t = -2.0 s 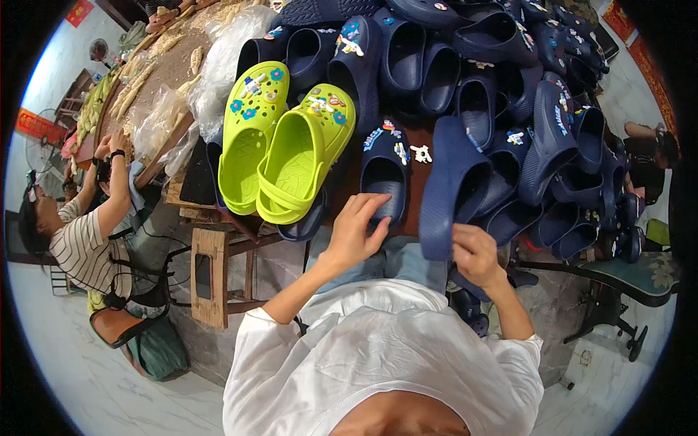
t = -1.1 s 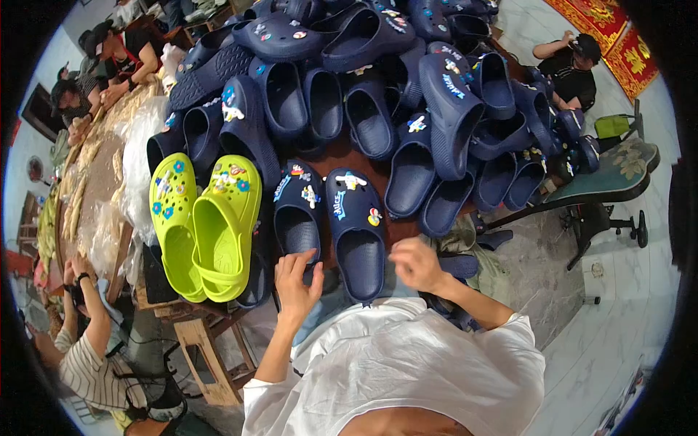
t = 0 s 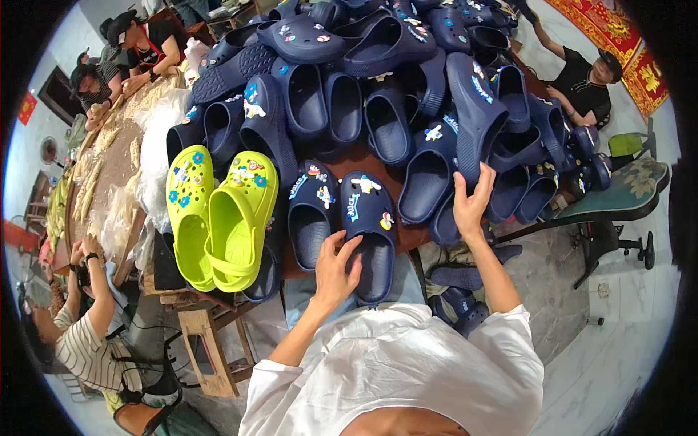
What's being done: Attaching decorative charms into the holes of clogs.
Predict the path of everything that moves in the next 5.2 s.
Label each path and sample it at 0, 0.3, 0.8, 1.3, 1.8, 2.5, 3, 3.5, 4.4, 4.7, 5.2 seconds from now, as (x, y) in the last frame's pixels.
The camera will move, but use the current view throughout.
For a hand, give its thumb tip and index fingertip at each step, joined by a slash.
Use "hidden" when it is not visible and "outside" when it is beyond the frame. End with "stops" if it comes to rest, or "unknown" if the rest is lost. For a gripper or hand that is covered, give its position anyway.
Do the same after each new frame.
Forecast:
large navy clog with Alice lettering: (476, 114) (517, 96) (472, 94) (463, 110) stops
navy clog with white bunny charm: (429, 171) (429, 171) (429, 171) (429, 171) (429, 174) (433, 214) (500, 135) (512, 105) (535, 186) (533, 191) (532, 199)
right hand: (458, 173)/(476, 161) (492, 148)/(512, 138) (462, 140)/(476, 124) (452, 174)/(470, 159) (444, 174)/(458, 166) (463, 205)/(464, 189) (525, 144)/(531, 130) (539, 113)/(545, 105) (534, 197)/(550, 207) (531, 201)/(546, 215) (526, 209)/(545, 225)

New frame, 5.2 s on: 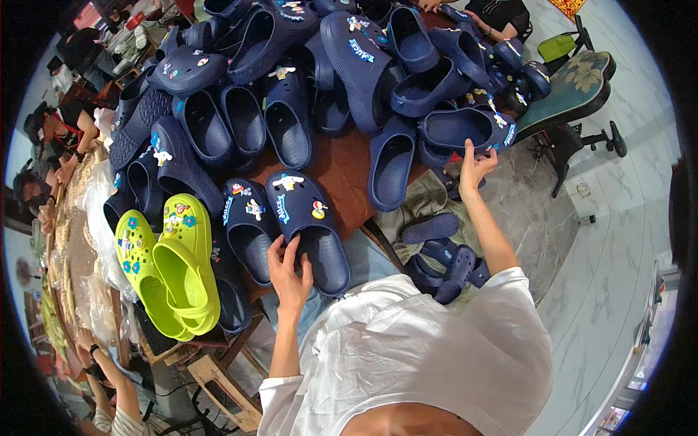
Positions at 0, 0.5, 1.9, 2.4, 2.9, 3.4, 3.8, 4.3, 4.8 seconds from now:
navy clog with Alice and duck charms: (308, 231) (308, 231) (308, 231) (308, 231) (308, 231) (308, 231) (308, 231) (299, 238) (350, 229)
navy clog with white bunny charm: (468, 130) (460, 123) (472, 128) (490, 118) (419, 46) (389, 35) (381, 35) stops
plain navy clog: (392, 165) (392, 165) (392, 165) (385, 202) (370, 203) (361, 206) (319, 225) (246, 240) (245, 232)
left hand: (303, 257)/(297, 237) (303, 256)/(297, 238) (384, 213)/(384, 201) (380, 262)/(373, 249) (367, 272)/(362, 259) (368, 274)/(365, 260) (329, 304)/(319, 291) (285, 311)/(275, 304) (282, 306)/(277, 299)
right hand: (466, 141)/(493, 150) (463, 137)/(491, 134) (483, 145)/(497, 146) (500, 138)/(511, 137) (445, 43)/(451, 26) (408, 28)/(418, 23) (381, 96)/(376, 88) (306, 236)/(292, 198) (383, 218)/(354, 197)

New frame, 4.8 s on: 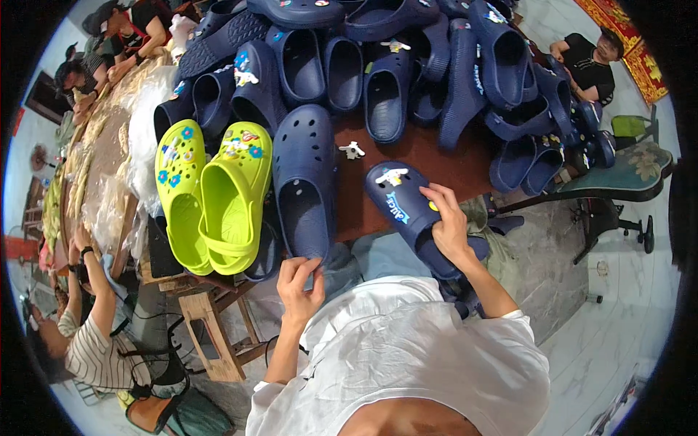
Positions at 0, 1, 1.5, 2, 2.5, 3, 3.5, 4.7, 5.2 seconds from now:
small navy clog with Alice and cartoon charms: hidden hidden (346, 195) (385, 206) (366, 204) (367, 206) (367, 212) (367, 206) (372, 206)
navy clog with Alice and duck charms: (416, 218) (463, 173) stops
plain navy clog: (304, 183) (302, 189) (305, 193) (319, 203) (318, 206) (309, 200) stops
red and blue cartoon charm: (314, 139) (314, 139) (314, 139) (314, 139) (314, 139) (365, 156) hidden hidden hidden
left hand: (316, 270)/(316, 262) (317, 276)/(313, 270) (320, 280)/(319, 272) (335, 281)/(334, 271) (333, 277)/(331, 265) (362, 179)/(354, 155) (356, 164)/(354, 154) (356, 144)/(350, 132) (363, 147)/(359, 143)
right hand: (444, 220)/(426, 190) (387, 191)/(395, 162) (357, 198)/(353, 164) (409, 215)/(406, 182) (386, 216)/(388, 183) (384, 165)/(381, 152) (368, 161)/(360, 146) (368, 156)/(364, 140) (374, 152)/(369, 147)

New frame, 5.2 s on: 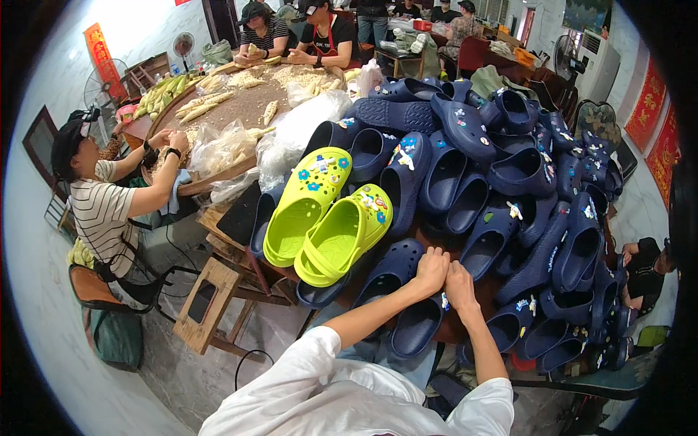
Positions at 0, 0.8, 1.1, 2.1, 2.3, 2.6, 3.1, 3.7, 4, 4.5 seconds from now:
left hand: (443, 265)/(442, 260) (434, 270)/(441, 260) (435, 274)/(441, 262) (425, 278)/(425, 274) (426, 278)/(424, 274) (426, 279)/(424, 274) (421, 280)/(425, 276) (431, 259)/(432, 253) (441, 248)/(438, 245) (437, 259)/(438, 250)
right hand: (448, 274)/(447, 268) (453, 260)/(453, 255) (446, 276)/(453, 268) (447, 279)/(452, 282) (448, 278)/(454, 279) (454, 274)/(461, 268) (447, 248)/(449, 244) (442, 251)/(445, 247) stops

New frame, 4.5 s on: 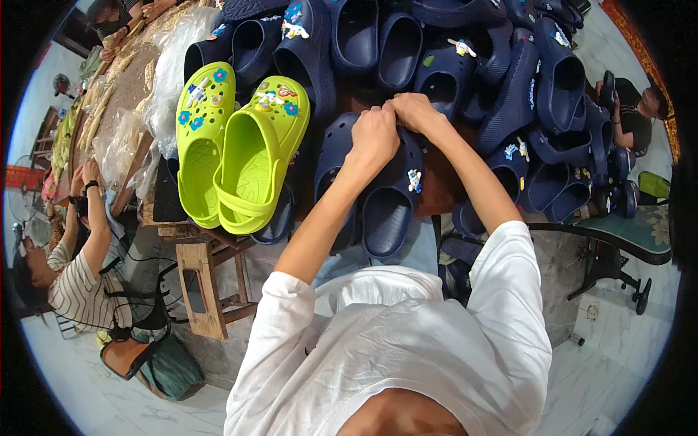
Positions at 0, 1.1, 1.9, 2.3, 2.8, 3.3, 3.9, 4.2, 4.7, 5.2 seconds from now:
small navy clog with Alice and cartoon charms: (392, 194) (396, 194) (390, 213) (386, 214) (390, 194) (391, 188) (400, 185) (383, 238) stops
navy clog with green and white charms: (445, 78) (445, 78) (445, 78) (445, 78) (445, 78) (445, 78) (448, 94) (447, 91) (462, 100) (454, 163)
small white cartoon charm: (414, 180) (422, 175) (417, 161) (409, 151) hidden hidden hidden hidden hidden hidden
left hand: (389, 125)/(386, 115) (388, 195)/(399, 165) (372, 221)/(388, 190) (370, 211)/(367, 178) (372, 195)/(366, 154) (368, 199)/(361, 161) (404, 201)/(416, 177) (411, 203)/(416, 180) (411, 209)/(414, 183) (402, 208)/(409, 180)
right hand: (398, 117)/(392, 108) (412, 179)/(421, 166) (418, 167)/(424, 152) (415, 159)/(414, 152) (398, 230)/(415, 196) (400, 208)/(414, 180) (432, 139)/(454, 132) (438, 133)/(447, 130) (461, 146)/(458, 145) (459, 214)/(464, 197)

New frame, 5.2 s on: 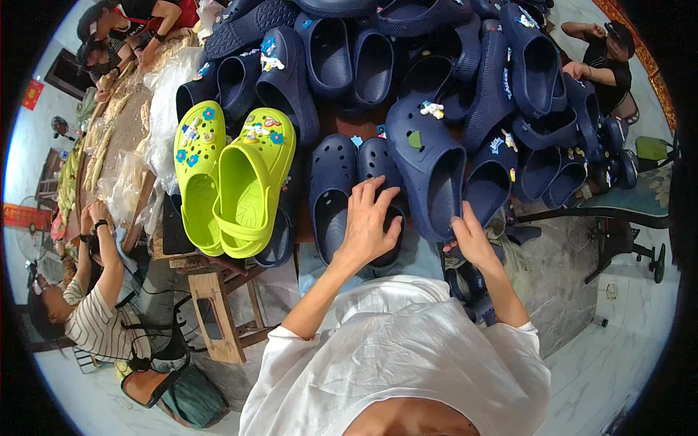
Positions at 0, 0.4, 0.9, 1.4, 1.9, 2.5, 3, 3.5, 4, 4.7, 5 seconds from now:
navy clog with green and white charms: (426, 167) (369, 186) (369, 180) (373, 176) (372, 175) (375, 176) (379, 177) (382, 178) (384, 182) (393, 182) (391, 164)
white long-eared bunny charm: (433, 109) (433, 109) (433, 109) (364, 116) (362, 116) (364, 116) (365, 112) (365, 110) (376, 118) (393, 133) hidden
left hand: (394, 218)/(396, 190) (365, 188)/(343, 150) (351, 171)/(347, 145) (342, 141)/(342, 137) (341, 139)/(339, 136) (340, 138)/(335, 138) (340, 142)/(333, 138) (330, 143)/(337, 140) (363, 104)/(372, 106) (358, 122)/(362, 111) (356, 190)/(343, 168)
right hand: (452, 216)/(456, 198) (401, 239)/(408, 220) (382, 133)/(393, 124) (359, 119)/(377, 110) (356, 116)/(371, 110) (357, 121)/(364, 112) (358, 121)/(362, 109) (353, 115)/(364, 108) (376, 129)/(377, 127) (413, 189)/(416, 168) (429, 180)/(432, 163)

